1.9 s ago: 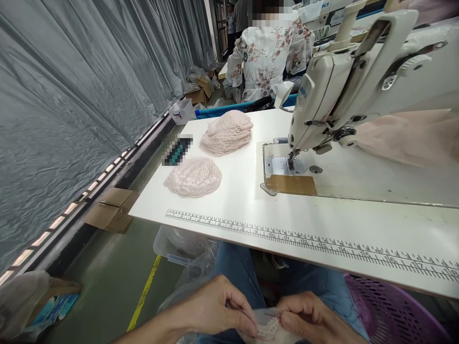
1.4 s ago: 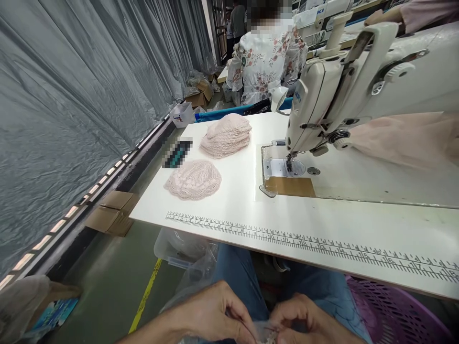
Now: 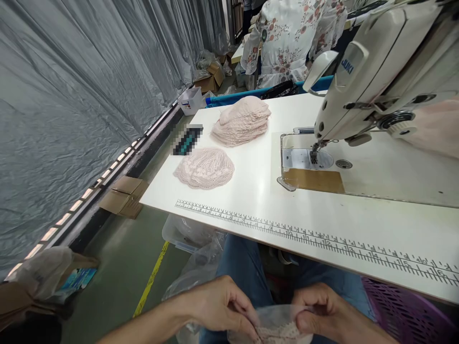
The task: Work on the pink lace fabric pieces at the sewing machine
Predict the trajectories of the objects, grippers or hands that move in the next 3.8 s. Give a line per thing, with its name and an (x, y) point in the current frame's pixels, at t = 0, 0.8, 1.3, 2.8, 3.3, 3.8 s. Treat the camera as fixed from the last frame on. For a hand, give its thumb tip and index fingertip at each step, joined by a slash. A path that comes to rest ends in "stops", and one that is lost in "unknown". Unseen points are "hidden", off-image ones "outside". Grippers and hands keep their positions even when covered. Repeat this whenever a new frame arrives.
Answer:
pink lace fabric piece: (276, 326) (282, 325) (282, 325) (286, 328) (277, 333) (276, 329)
left hand: outside/(264, 335) (271, 337)/(271, 334) (267, 332)/(274, 325) (269, 338)/(278, 330) outside/(274, 333) (267, 341)/(262, 330)
right hand: (293, 324)/(296, 337) (303, 317)/(303, 336) unknown

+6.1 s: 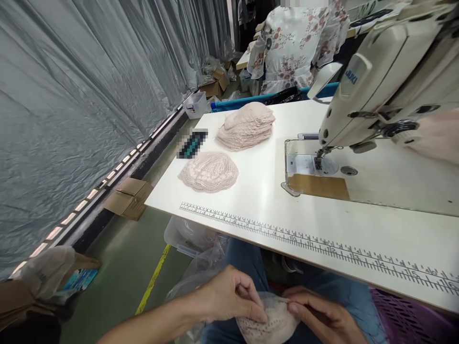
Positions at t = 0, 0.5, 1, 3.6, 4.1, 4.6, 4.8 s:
pink lace fabric piece: (273, 320) (323, 313) (424, 297) outside outside (330, 343) (312, 336)
pink lace fabric piece: hidden (243, 221) (246, 180) stops
left hand: (279, 334)/(258, 315) (258, 165)/(230, 187) outside/(383, 293) outside outside (307, 322)/(313, 320) (313, 333)/(306, 318)

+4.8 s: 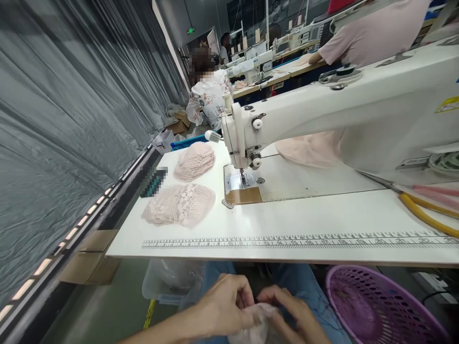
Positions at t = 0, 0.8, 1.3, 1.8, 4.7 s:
pink lace fabric piece: (255, 325) (258, 320) (258, 303) (274, 199) (250, 178)
left hand: (254, 321)/(248, 310) outside (258, 324)/(233, 317) unknown
right hand: (258, 305)/(254, 307) (256, 290)/(269, 311) (256, 308)/(265, 317) (281, 184)/(289, 191) (249, 187)/(252, 196)

